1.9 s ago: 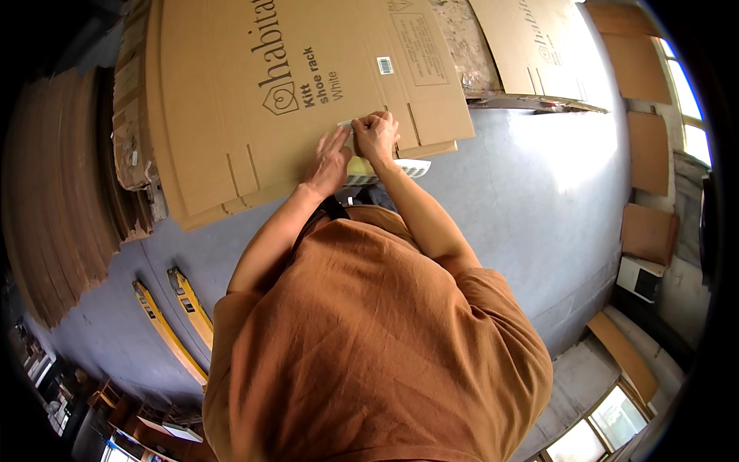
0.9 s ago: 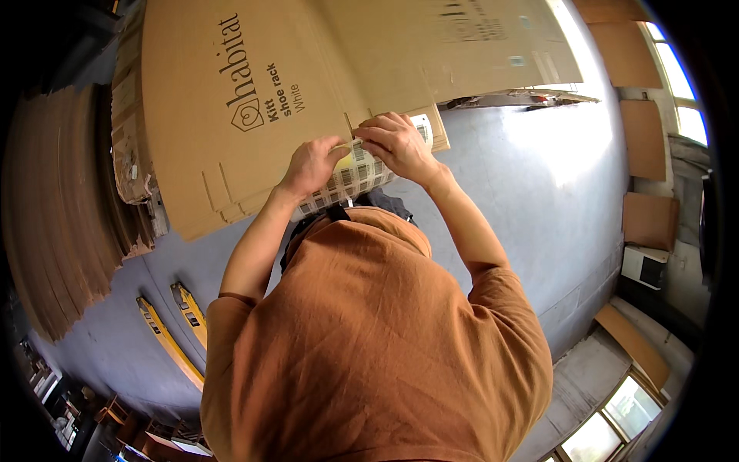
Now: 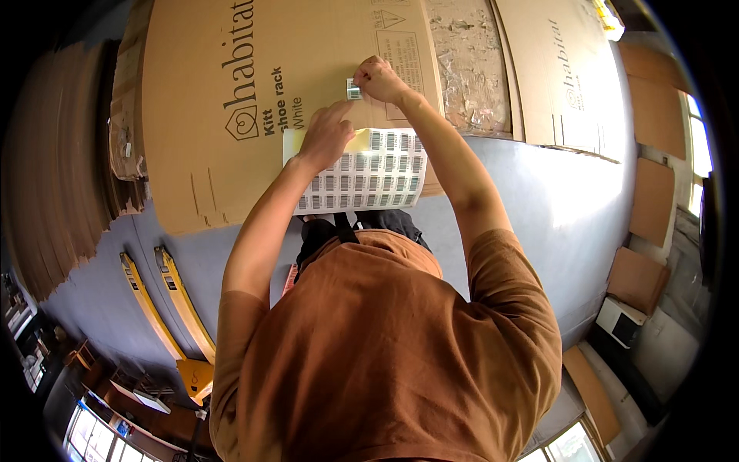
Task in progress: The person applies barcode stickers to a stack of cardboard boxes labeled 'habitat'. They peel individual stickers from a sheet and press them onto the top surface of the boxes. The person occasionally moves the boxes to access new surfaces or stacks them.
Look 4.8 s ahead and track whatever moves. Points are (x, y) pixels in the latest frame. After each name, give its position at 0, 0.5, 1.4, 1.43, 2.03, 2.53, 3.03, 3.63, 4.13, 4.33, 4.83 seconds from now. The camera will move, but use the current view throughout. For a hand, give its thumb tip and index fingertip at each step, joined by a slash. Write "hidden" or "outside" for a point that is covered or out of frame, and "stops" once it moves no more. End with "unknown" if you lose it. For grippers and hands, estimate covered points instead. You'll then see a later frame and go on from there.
barcode sticker sheet: (356, 171) (356, 167) (312, 204) (311, 204) (314, 198) (312, 197) (294, 206) (328, 196) (328, 174) (331, 173) (327, 185)
left hand: (353, 133)/(346, 132) (354, 125)/(352, 124) (319, 191)/(311, 192) (319, 192)/(311, 193) (316, 184)/(308, 153) (313, 182)/(309, 166) (310, 192)/(304, 185) (330, 153)/(323, 155) (356, 140)/(352, 128) (357, 139)/(352, 133) (342, 150)/(334, 149)
right hand: (358, 81)/(354, 82) (362, 75)/(367, 70) (336, 152)/(337, 154) (331, 153)/(332, 155) (323, 149)/(326, 151) (337, 147)/(354, 143) (339, 192)/(340, 181) (361, 153)/(360, 148) (353, 89)/(352, 88) (351, 93)/(352, 87) (351, 112)/(352, 103)

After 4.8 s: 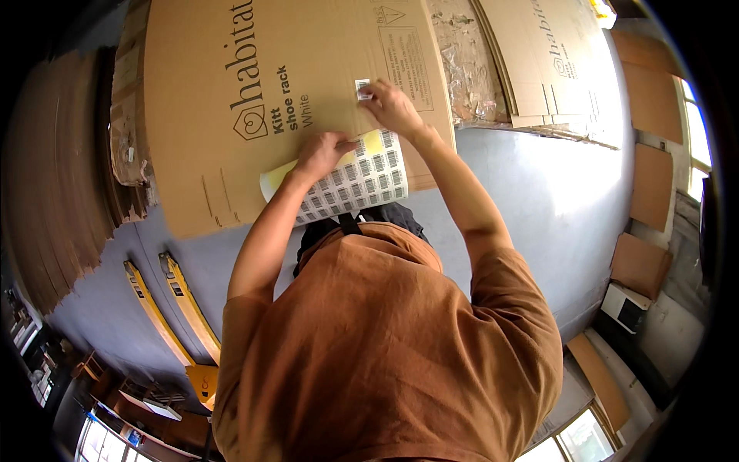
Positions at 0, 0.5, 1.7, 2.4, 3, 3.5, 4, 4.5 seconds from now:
barcode sticker sheet: (341, 179) (320, 206) (310, 201) (311, 201) (319, 177) (326, 169) (323, 173) (324, 167)
white barcode sticker: hidden hidden hidden hidden (381, 91) (364, 89) stops
left hand: (354, 144)/(346, 143) (333, 180)/(334, 177) (327, 186)/(324, 180) (332, 173)/(330, 168) (362, 138)/(358, 138) (366, 123)/(365, 122) (353, 122)/(352, 122) (298, 114)/(292, 108)
right hand: (363, 106)/(363, 97) (357, 177)/(354, 174) (344, 144)/(360, 139) (356, 173)/(355, 165) (386, 81)/(384, 82) (369, 81)/(369, 82) (367, 85)/(381, 59) (369, 148)/(367, 110)

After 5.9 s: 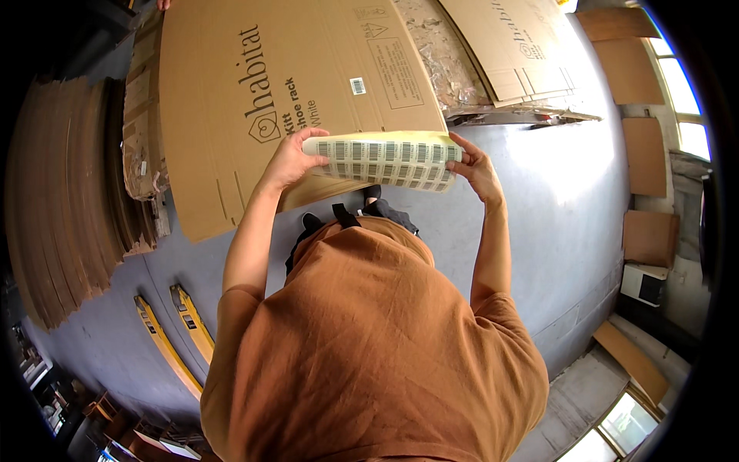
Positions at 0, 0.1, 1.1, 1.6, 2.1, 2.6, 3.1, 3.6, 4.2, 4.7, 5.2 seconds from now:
barcode sticker sheet: (381, 159) (381, 164) (358, 195) (352, 201) (355, 198) (356, 194) (363, 183) (372, 183) (384, 162) (399, 165) (395, 170)
white barcode sticker: hidden hidden hidden hidden (330, 154) (331, 154) (362, 123) hidden hidden hidden hidden
white barcode sticker: hidden hidden hidden hidden hidden hidden hidden hidden (377, 103) (374, 98) (360, 121)
left hand: (328, 160)/(327, 139) (327, 162)/(325, 146) (335, 162)/(333, 173) (322, 170)/(322, 183) (338, 183)/(332, 184) (336, 175)/(331, 172) (336, 157)/(337, 163) (348, 149)/(339, 149) (346, 136)/(338, 138) (371, 131)/(362, 126) (376, 133)/(372, 114)
right hand: (447, 164)/(448, 138) (446, 167)/(446, 144) (352, 171)/(355, 166) (339, 175)/(342, 171) (338, 150)/(340, 156) (343, 150)/(355, 148) (368, 177)/(368, 169) (372, 151)/(373, 145) (377, 93)/(376, 94) (363, 89)/(362, 90) (361, 93)/(371, 79)

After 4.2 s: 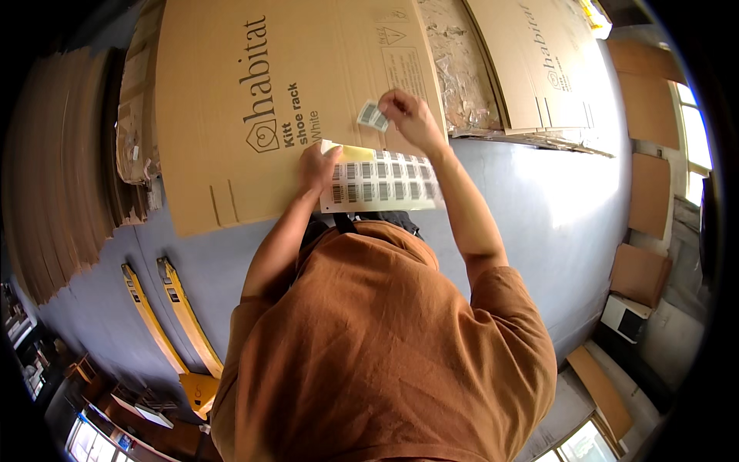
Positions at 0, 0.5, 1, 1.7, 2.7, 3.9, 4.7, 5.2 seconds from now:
barcode sticker sheet: (379, 179) (394, 185) (390, 186) (361, 222) (354, 212) (355, 192) (372, 175) (377, 172)
white barcode sticker: (380, 120) (380, 107) (361, 131) (333, 167) (332, 165) hidden hidden hidden
left hand: (343, 148)/(335, 147) (371, 144)/(362, 137) (376, 145)/(375, 123) (327, 207)/(324, 196) (337, 194)/(333, 186) (339, 155)/(337, 153) (355, 138)/(346, 141) (365, 136)/(363, 113)
right hand: (382, 110)/(380, 110) (369, 96)/(368, 97) (367, 99)/(380, 84) (343, 162)/(351, 151) (341, 161)/(352, 156) (362, 168)/(363, 161) (379, 94)/(378, 95) (366, 97)/(366, 97)

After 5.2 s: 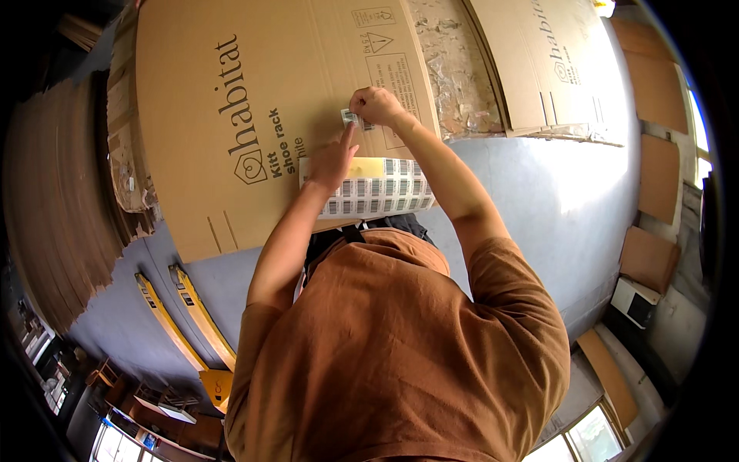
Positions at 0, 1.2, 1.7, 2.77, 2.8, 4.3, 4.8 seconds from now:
barcode sticker sheet: (369, 187) (325, 230) (319, 236) (328, 209) (329, 208) (343, 189) (314, 241)
white barcode sticker: (367, 125) (320, 185) (316, 189) hidden hidden hidden hidden
left hand: (355, 150)/(350, 125) (315, 209)/(315, 185) (303, 208)/(301, 197) (332, 169)/(335, 159) (333, 168)/(335, 157) (357, 153)/(353, 128) (316, 216)/(313, 207)
right hand: (353, 108)/(353, 106) (329, 181)/(342, 168) (339, 211)/(342, 193) (354, 185)/(356, 177) (354, 182)/(356, 174) (357, 100)/(365, 87) (336, 182)/(344, 172)

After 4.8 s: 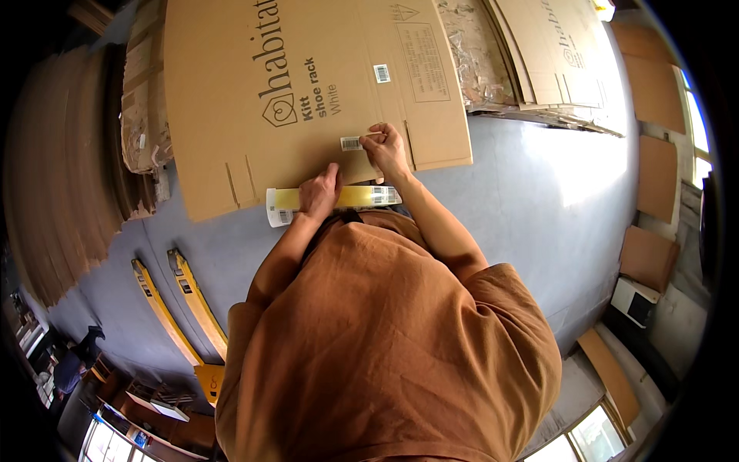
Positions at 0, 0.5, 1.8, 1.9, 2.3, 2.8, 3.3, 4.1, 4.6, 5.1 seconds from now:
barcode sticker sheet: (337, 200) (330, 195) (327, 166) (318, 166) (339, 152) (337, 153) (300, 201) (301, 198) (327, 174) (349, 155)
white barcode sticker: (351, 143) (345, 141) (611, 89) hidden hidden hidden hidden hidden hidden hidden
white barcode sticker: hidden hidden (376, 136) (392, 96) (386, 80) stops
white barcode sticker: hidden hidden hidden (400, 107) (400, 90) (377, 118) (353, 150) stops
left hand: (340, 174)/(338, 164) (342, 166)/(340, 142) (350, 126)/(344, 127) (352, 125)/(346, 126) (381, 117)/(379, 93) (387, 124)/(384, 99) (340, 175)/(338, 158) (332, 158)/(328, 147) (261, 142)/(251, 141) (285, 164)/(277, 137)
right hand: (363, 139)/(371, 131) (355, 135)/(365, 127) (386, 125)/(385, 122) (401, 93)/(397, 93) (389, 75)/(388, 77) (387, 73)/(402, 62) (365, 145)/(371, 133) (367, 150)/(378, 128) (377, 150)/(371, 122) (423, 149)/(424, 118)

